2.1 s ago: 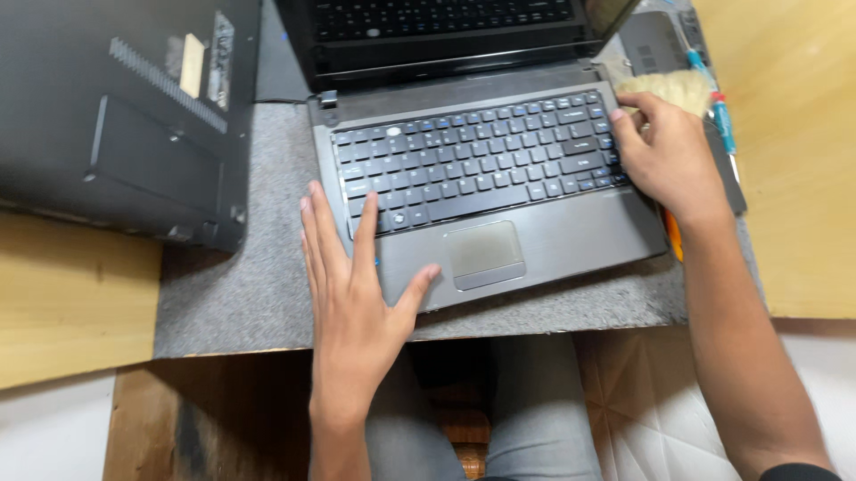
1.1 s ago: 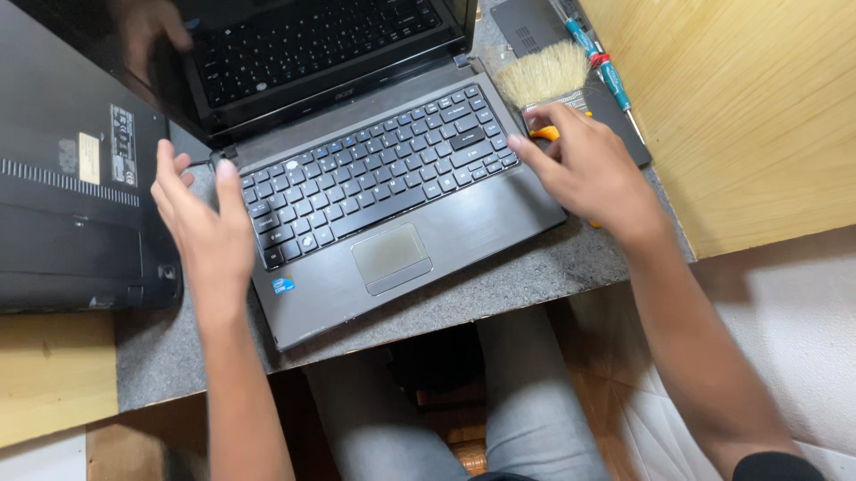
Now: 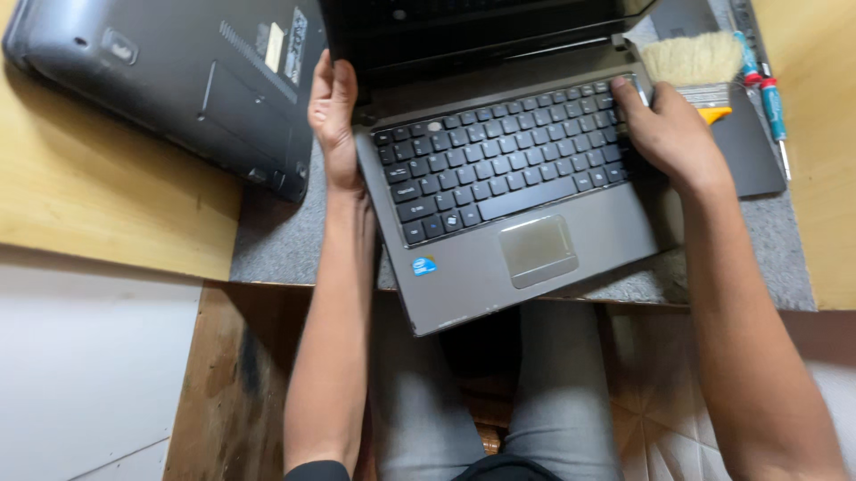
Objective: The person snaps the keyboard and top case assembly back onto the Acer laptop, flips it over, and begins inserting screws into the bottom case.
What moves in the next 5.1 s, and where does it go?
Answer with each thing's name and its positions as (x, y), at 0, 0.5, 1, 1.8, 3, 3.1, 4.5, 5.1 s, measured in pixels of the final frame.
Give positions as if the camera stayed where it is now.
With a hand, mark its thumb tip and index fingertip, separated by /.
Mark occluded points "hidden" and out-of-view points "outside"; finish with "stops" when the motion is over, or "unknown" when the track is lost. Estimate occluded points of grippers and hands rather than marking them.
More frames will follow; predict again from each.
gray Acer laptop: (502, 147) (532, 140) (526, 142) (486, 126) (517, 135) (522, 138) (524, 138) (501, 143)
left hand: (342, 75)/(336, 53) (356, 95)/(381, 96) (359, 98)/(384, 84) (316, 99)/(391, 65) (380, 92)/(396, 89) (385, 94)/(392, 86) (513, 231)/(475, 160) (445, 177)/(358, 124)
right hand: (619, 85)/(644, 128) (645, 101)/(634, 136) (654, 123)/(661, 121) (360, 213)/(362, 132) (617, 162)/(650, 131) (640, 189)/(666, 167) (672, 210)/(662, 180) (585, 166)/(636, 104)

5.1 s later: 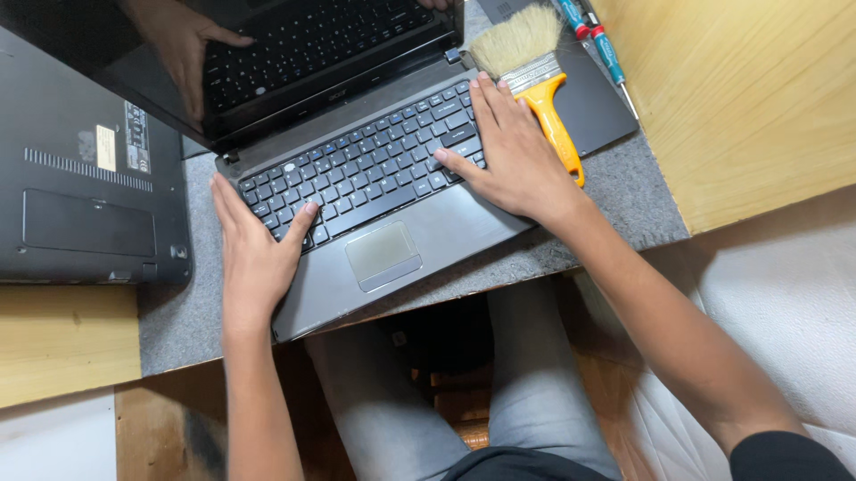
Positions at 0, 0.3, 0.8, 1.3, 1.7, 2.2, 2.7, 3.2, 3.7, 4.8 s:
gray Acer laptop: (364, 160) (356, 153) (366, 155) (363, 160) (365, 160) (367, 159) (369, 154) (369, 148) (360, 171) (381, 182)
left hand: (313, 210)/(216, 184) (290, 203)/(227, 183) (265, 219)/(231, 185) (267, 217)/(230, 185) (268, 218)/(231, 187) (267, 216)/(231, 184) (273, 216)/(223, 182) (250, 190)/(212, 165) (234, 207)/(214, 171) (267, 204)/(230, 178)
right hand: (440, 162)/(474, 89) (444, 144)/(469, 85) (460, 139)/(463, 78) (476, 123)/(478, 76) (463, 132)/(479, 68) (478, 130)/(486, 61) (463, 144)/(466, 106) unknown

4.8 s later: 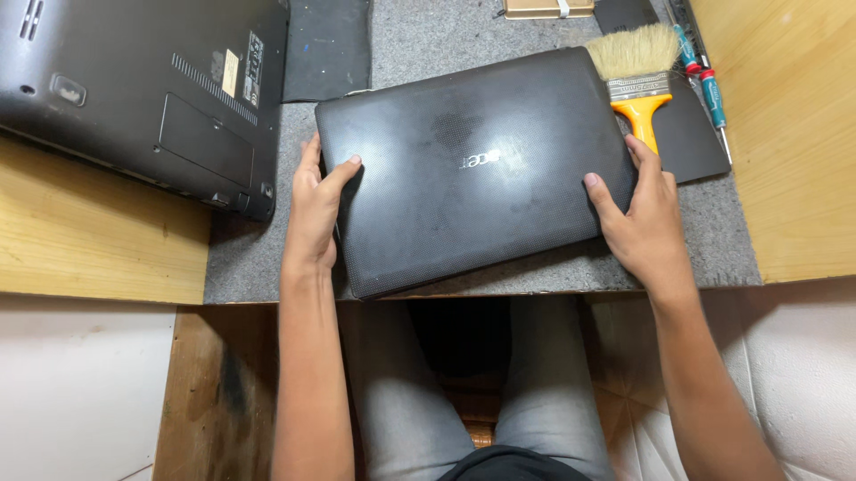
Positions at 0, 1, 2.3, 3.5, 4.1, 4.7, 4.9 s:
gray Acer laptop: (475, 167) (526, 246) (478, 194) (489, 195) (486, 195) (497, 161) (524, 175)
left hand: (362, 165)/(325, 134) (344, 279)/(359, 250) (332, 236)/(356, 193) (397, 171)/(335, 162) (351, 133)/(321, 138) (298, 191)/(222, 135) (316, 226)/(273, 175)
right hand: (592, 186)/(634, 145) (671, 213)/(671, 192) (650, 202)/(576, 168) (581, 178)/(637, 128) (585, 182)/(639, 114) (717, 106)/(699, 119) (766, 151)/(711, 136)

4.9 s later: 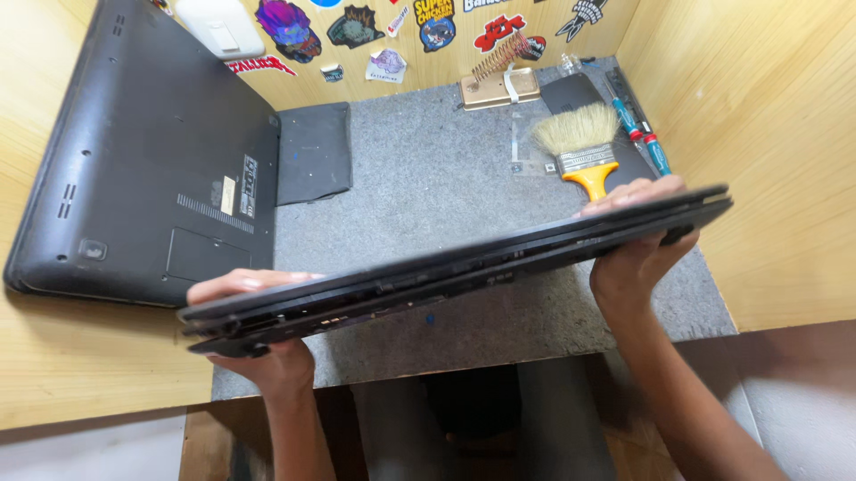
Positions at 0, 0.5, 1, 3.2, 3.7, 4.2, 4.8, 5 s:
gray Acer laptop: (461, 274) (503, 360) (522, 301) (237, 213) (210, 211) (175, 208) stops
black Asus laptop: (154, 160) (154, 160) (154, 160) hidden hidden (342, 353) (477, 255) (469, 245)
left hand: (283, 345)/(253, 294) (296, 457)/(312, 418) (275, 424)/(237, 357) unknown
right hand: (660, 238)/(632, 212) (679, 350)/(645, 330) (674, 262)/(638, 237) (173, 47)/(192, 58) unknown

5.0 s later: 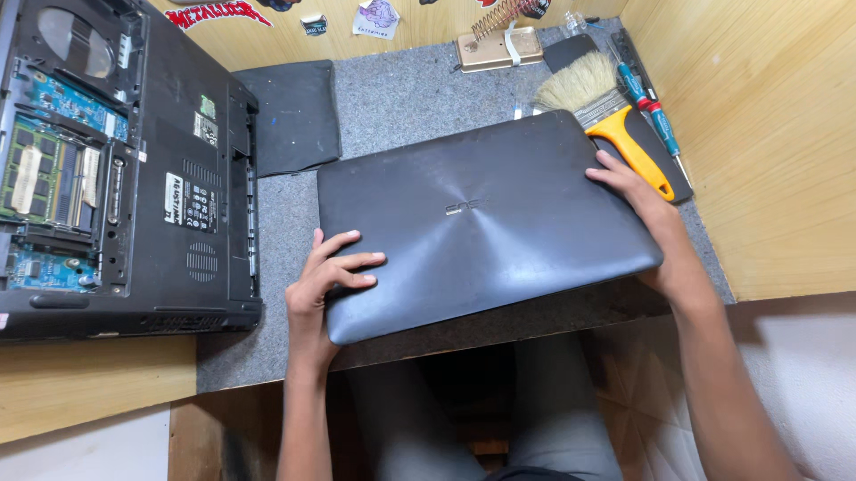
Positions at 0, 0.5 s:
left hand: (364, 281)/(369, 297) (356, 309)/(403, 274)
right hand: (601, 234)/(587, 181) (605, 309)/(621, 223)

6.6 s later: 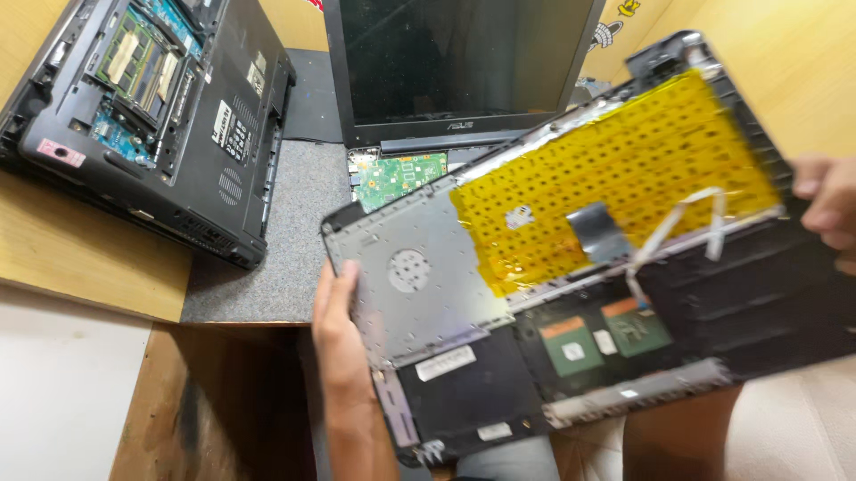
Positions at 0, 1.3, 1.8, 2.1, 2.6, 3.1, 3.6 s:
keyboard top case with yellow film: (568, 261) (473, 232) (471, 236) (479, 232) (463, 237) (468, 237) (466, 246)
orange-handled paintbrush: hidden (602, 144) (549, 161) (506, 176) (396, 212) (493, 102) (575, 148)
left hand: (353, 277)/(355, 245) (347, 205)/(316, 165) (367, 220)/(327, 177) (421, 358)/(348, 248) (418, 336)/(349, 258) stops
right hand: (828, 231)/(815, 207) (625, 201)/(639, 195) unknown

